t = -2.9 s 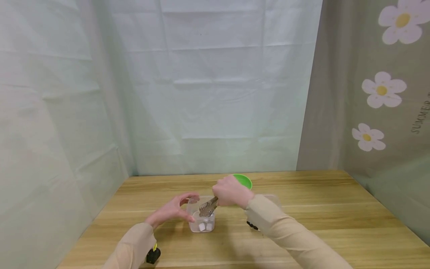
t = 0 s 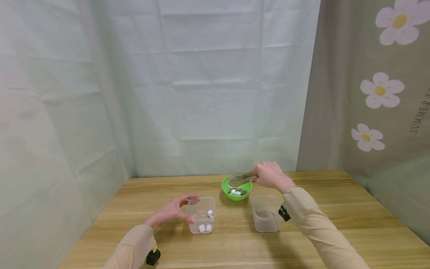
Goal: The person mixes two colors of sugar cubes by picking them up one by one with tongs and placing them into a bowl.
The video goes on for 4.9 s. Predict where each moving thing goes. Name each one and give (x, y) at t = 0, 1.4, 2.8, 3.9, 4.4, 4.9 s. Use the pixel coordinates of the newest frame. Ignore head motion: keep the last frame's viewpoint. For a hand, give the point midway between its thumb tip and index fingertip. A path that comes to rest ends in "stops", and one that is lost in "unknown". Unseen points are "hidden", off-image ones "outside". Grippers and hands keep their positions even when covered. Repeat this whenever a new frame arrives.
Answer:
metal tongs: (246, 179) (216, 201) (211, 208) (225, 190) (245, 178) (251, 178)
white sugar cube: (202, 228) (202, 228) (202, 228) (206, 199) (225, 184) (233, 187)
right hand: (243, 180) (215, 203) (211, 207) (224, 190) (242, 178) (248, 180)

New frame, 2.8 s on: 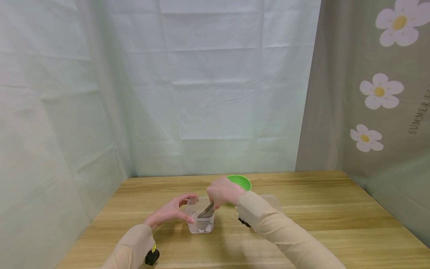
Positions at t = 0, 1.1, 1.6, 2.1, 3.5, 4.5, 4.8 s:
metal tongs: (210, 208) (225, 190) (245, 177) (251, 178) (219, 193) (209, 203) (209, 204)
white sugar cube: (201, 228) (205, 199) (224, 184) (232, 187) hidden hidden hidden
right hand: (210, 207) (224, 190) (242, 178) (248, 180) (219, 195) (210, 195) (208, 197)

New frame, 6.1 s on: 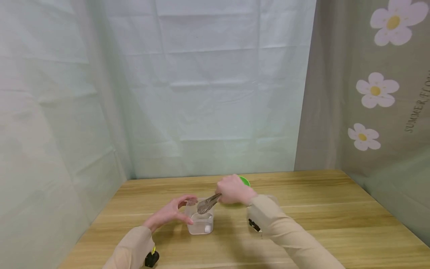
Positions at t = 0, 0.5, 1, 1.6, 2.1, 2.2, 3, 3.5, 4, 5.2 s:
metal tongs: (213, 200) (217, 196) (233, 184) (243, 178) (243, 178) (242, 178) (216, 190) (208, 200) (208, 205) (209, 207)
white sugar cube: (200, 212) (201, 206) (216, 191) (221, 191) (226, 192) stops
right hand: (214, 199) (219, 199) (231, 184) (240, 180) (240, 180) (238, 181) (218, 190) (206, 195) (201, 198) (204, 199)

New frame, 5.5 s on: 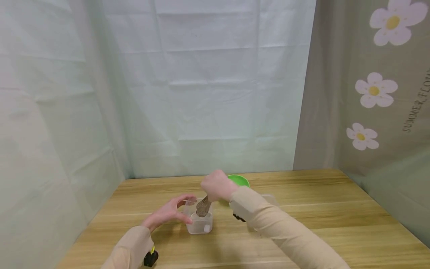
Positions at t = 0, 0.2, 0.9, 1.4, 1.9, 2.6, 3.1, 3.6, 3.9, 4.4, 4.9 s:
metal tongs: (206, 203) (208, 199) (218, 192) (240, 181) (249, 178) (238, 179) (212, 196) (208, 205) stops
white sugar cube: hidden (199, 213) (200, 204) (222, 189) (234, 188) (238, 188) stops
right hand: (206, 195) (210, 195) (218, 192) (238, 182) (246, 179) (235, 182) (215, 194) (208, 200) (207, 201) stops

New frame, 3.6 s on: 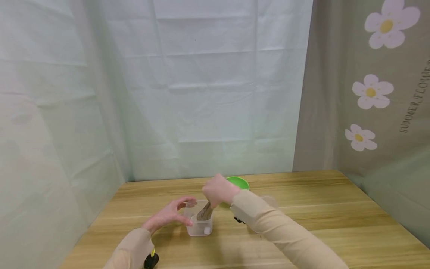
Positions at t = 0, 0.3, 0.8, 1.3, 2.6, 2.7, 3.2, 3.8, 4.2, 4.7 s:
metal tongs: (208, 207) (208, 209) (208, 208) (208, 209) (220, 195) (225, 193) (248, 184) (252, 183) (268, 177) hidden
white sugar cube: (207, 231) (207, 231) hidden hidden (203, 206) (207, 202) (231, 190) hidden hidden hidden
right hand: (208, 202) (206, 203) (205, 202) (204, 201) (221, 197) (224, 194) (245, 184) (250, 184) (265, 181) unknown

